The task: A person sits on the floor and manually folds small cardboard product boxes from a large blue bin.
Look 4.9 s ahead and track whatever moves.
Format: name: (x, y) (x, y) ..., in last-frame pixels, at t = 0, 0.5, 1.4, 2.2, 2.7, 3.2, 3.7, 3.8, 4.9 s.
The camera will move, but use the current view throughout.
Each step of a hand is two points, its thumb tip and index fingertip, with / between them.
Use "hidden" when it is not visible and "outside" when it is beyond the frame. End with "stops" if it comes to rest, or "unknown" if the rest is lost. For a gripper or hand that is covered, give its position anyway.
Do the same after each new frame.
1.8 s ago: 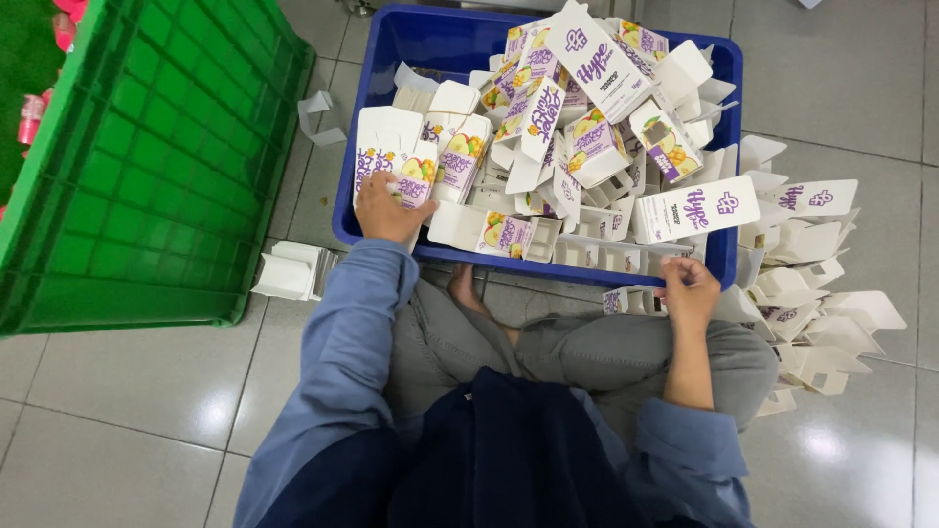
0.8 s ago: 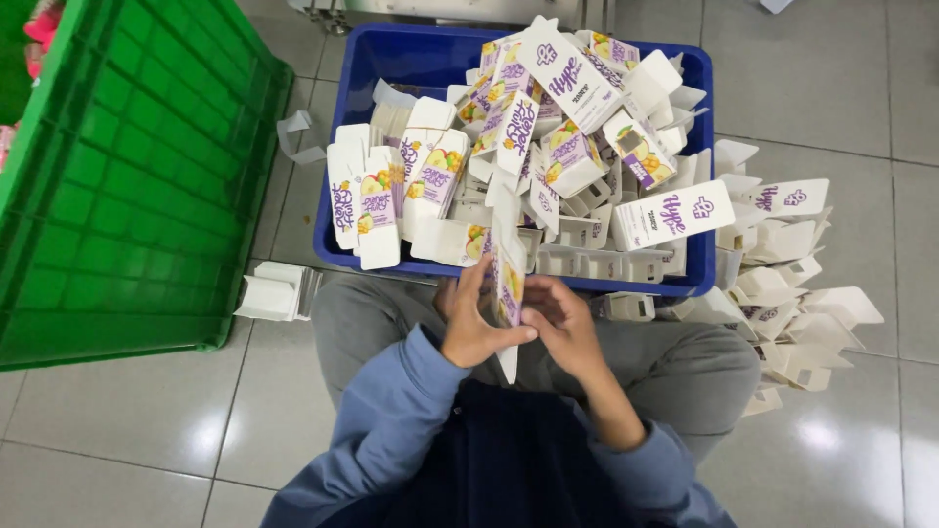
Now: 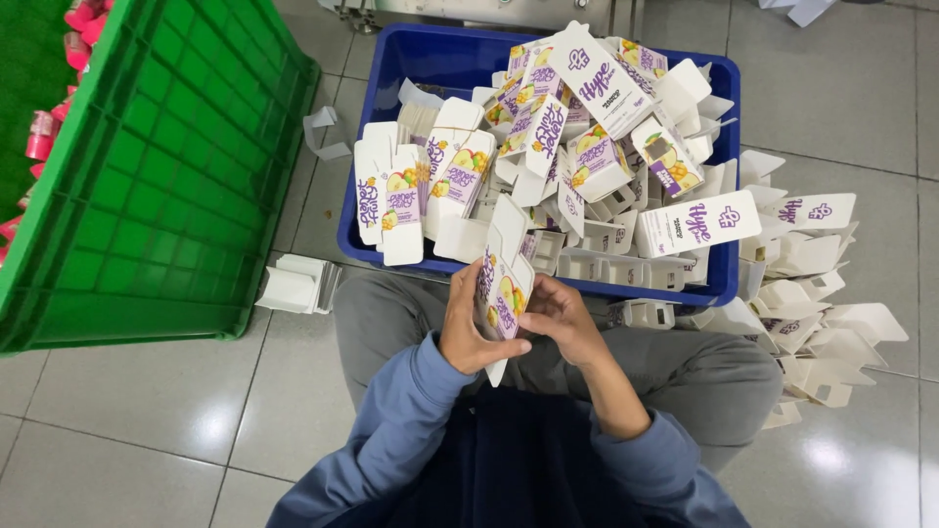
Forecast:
white and purple fruit-print carton: (493, 282) (442, 309) (468, 261) (567, 284) (563, 326) (560, 359) (553, 368) (555, 345) (555, 337)
white and purple fruit-print carton: (508, 290) (518, 273) (413, 181) stops
left hand: (533, 350)/(482, 255) (468, 327)/(443, 257) (478, 280)/(470, 285) (498, 306)/(504, 280) (559, 348)/(530, 273) (561, 342)/(550, 332) (556, 338)/(554, 332) (574, 364)/(534, 280) (564, 364)/(542, 279)
right hand: (518, 316)/(515, 290) (557, 272)/(546, 259) (496, 273)/(500, 252) (575, 312)/(585, 287) (576, 337)/(612, 284) (583, 338)/(580, 347) (567, 337)/(584, 348) (560, 322)/(594, 319) (572, 319)/(569, 303)

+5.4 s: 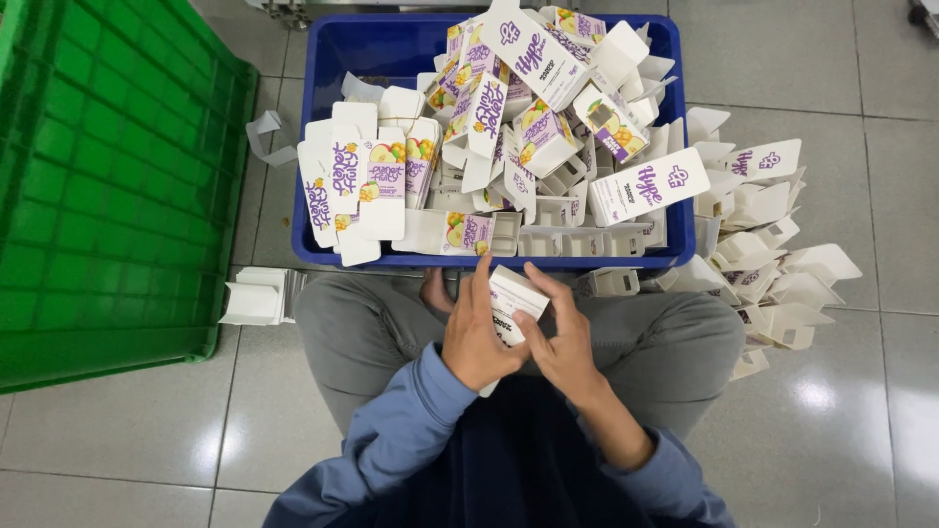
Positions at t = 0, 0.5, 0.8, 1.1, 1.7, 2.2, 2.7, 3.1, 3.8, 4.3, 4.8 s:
white and purple fruit-print carton: (512, 311) (512, 311) (515, 312) (520, 325) (623, 111) (614, 114) stops
white and purple fruit-print carton: (368, 172) (368, 172) (368, 172) (368, 172) (383, 161) (376, 156) (494, 257) (492, 290) (523, 307) (521, 314) (519, 299)
left hand: (530, 336)/(488, 253) (529, 335)/(495, 256) (528, 338)/(497, 257) (528, 368)/(462, 245) (403, 186)/(334, 163) (419, 194)/(352, 152) (513, 300)/(499, 288) (473, 269)/(474, 246) (516, 321)/(500, 250) (519, 311)/(512, 286) (546, 356)/(503, 251)
right hand: (517, 312)/(532, 269) (513, 314)/(518, 284) (514, 318)/(503, 285) (556, 286)/(556, 242) (659, 135)/(695, 126) (586, 226)/(617, 196) (503, 275)/(517, 240) (538, 292)/(511, 249) (536, 308)/(549, 240) (532, 292)/(537, 292) (522, 292)/(541, 295)

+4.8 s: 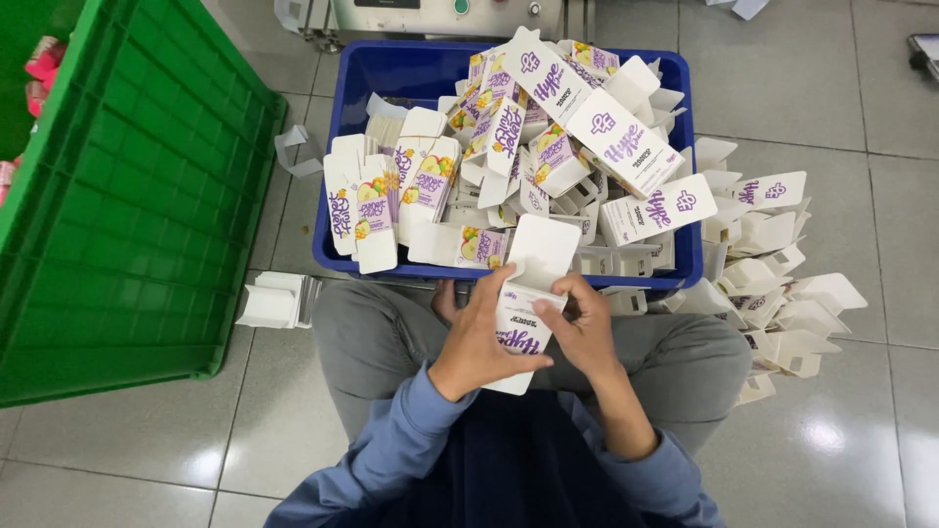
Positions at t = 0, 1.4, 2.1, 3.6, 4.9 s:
white and purple fruit-print carton: (527, 308) (525, 323) (520, 326) (529, 332) (518, 262)
left hand: (551, 364)/(514, 262) (533, 355)/(493, 260) (535, 357)/(493, 251) (541, 369)/(516, 268) (534, 236)/(487, 206)
right hand: (530, 303)/(548, 307) (541, 287)/(539, 268) (518, 315)/(520, 277) (530, 310)/(526, 292) (539, 338)/(594, 281)

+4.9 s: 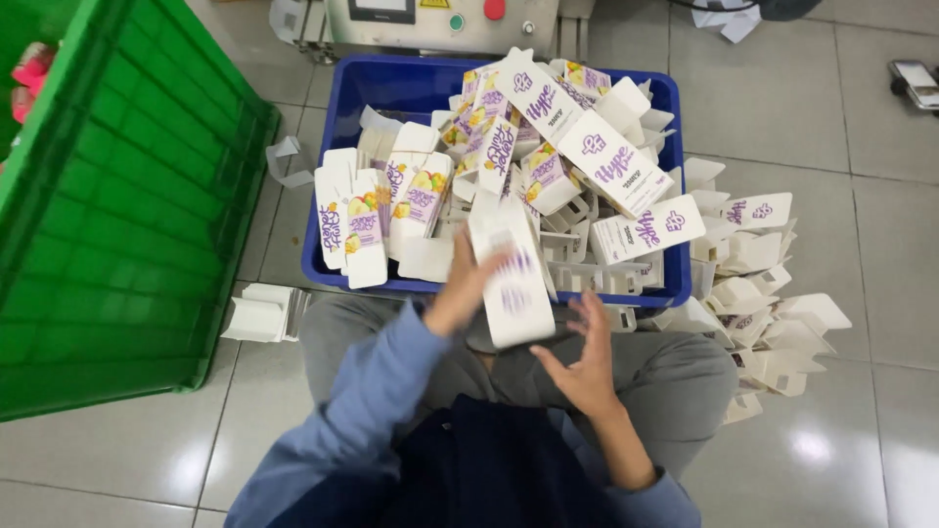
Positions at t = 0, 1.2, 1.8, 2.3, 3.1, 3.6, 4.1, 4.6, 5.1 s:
white and purple fruit-print carton: (512, 273) (538, 324) (550, 308) stops
white and purple fruit-print carton: (351, 217) (361, 205) (359, 206) (349, 205) (420, 262) (486, 292) (501, 315) (494, 344) (502, 297)
left hand: (528, 247)/(482, 217) (404, 221)/(333, 201) (403, 217)/(316, 191) (393, 217)/(317, 192) (418, 257)/(421, 245) (442, 278)/(475, 294) (500, 318)/(475, 257) (496, 315)/(492, 322) (526, 345)/(476, 261)
right hand: (533, 349)/(587, 293) (517, 341)/(558, 308) (524, 327)/(584, 302) (500, 331)/(533, 298) (486, 294)/(508, 240) (511, 323)/(525, 261) (538, 302)/(542, 256) (518, 315)/(530, 324) (516, 309)/(587, 251)

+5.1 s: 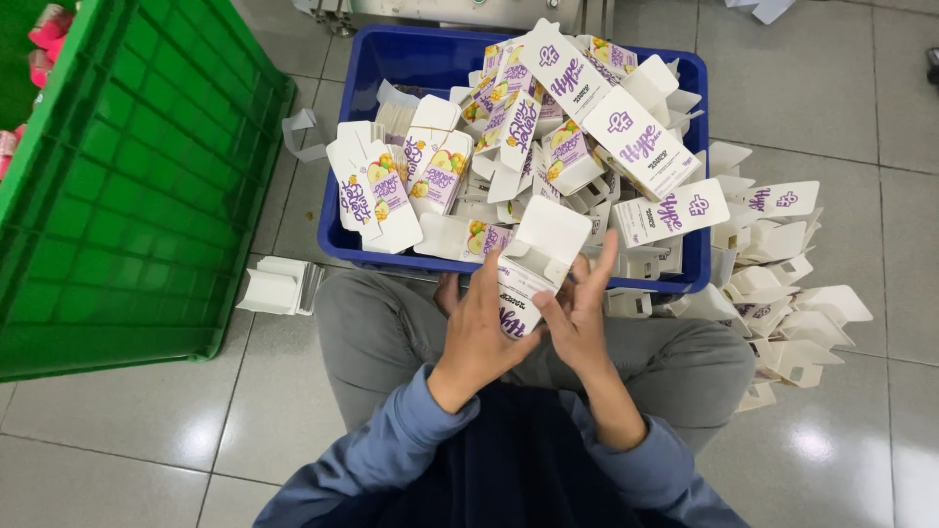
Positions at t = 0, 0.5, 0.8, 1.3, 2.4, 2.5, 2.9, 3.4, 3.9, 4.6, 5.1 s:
white and purple fruit-print carton: (531, 279) (523, 295) (528, 297) (521, 303) (527, 315) (529, 316) (528, 325) (483, 335) (510, 332) (500, 287) (500, 287)
left hand: (543, 330)/(495, 243) (529, 330)/(500, 247) (523, 331)/(510, 255) (521, 336)/(504, 254) (547, 334)/(517, 272) (546, 335)/(520, 270) (549, 338)/(524, 276) (471, 289)/(505, 315) (486, 296)/(516, 310) (466, 284)/(512, 308) (458, 288)/(478, 311)
right hand: (535, 293)/(609, 235) (542, 296)/(550, 294) (546, 283)/(546, 258) (544, 283)/(529, 262) (517, 323)/(526, 270) (528, 318)/(532, 271) (521, 329)/(521, 285) (529, 361)/(542, 287) (512, 314)/(501, 306) (631, 294)/(627, 286) (646, 287)/(648, 296)

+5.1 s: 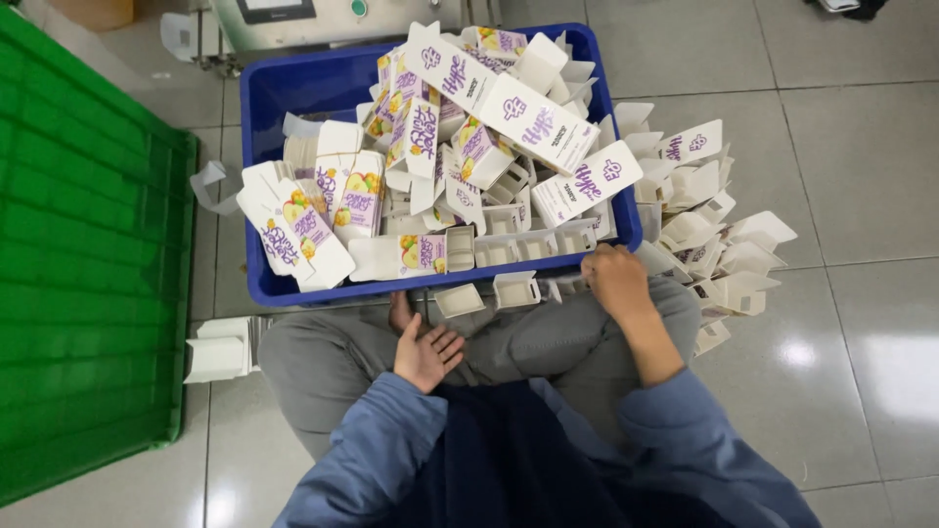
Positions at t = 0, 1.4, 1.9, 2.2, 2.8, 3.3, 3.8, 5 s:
white and purple fruit-print carton: (568, 286) outside (562, 24) outside (376, 66) (281, 91) stops
white and purple fruit-print carton: (295, 227) (295, 227) (295, 227) (295, 227) (295, 227) (304, 206) (288, 201) (472, 308)
left hand: (414, 309)/(442, 326) (428, 316)/(461, 318) (431, 316)/(466, 320) (430, 316)/(466, 320) (467, 324)/(485, 332) (333, 205)/(273, 211) (344, 213)/(242, 206) (427, 290)/(446, 276)
right hand: (594, 270)/(596, 279) (782, 26)/outside (604, 66)/(605, 62) (567, 40)/(564, 17) (388, 82)/(418, 40) (457, 251)/(455, 225) (485, 305)/(481, 284) (481, 327)/(475, 277)

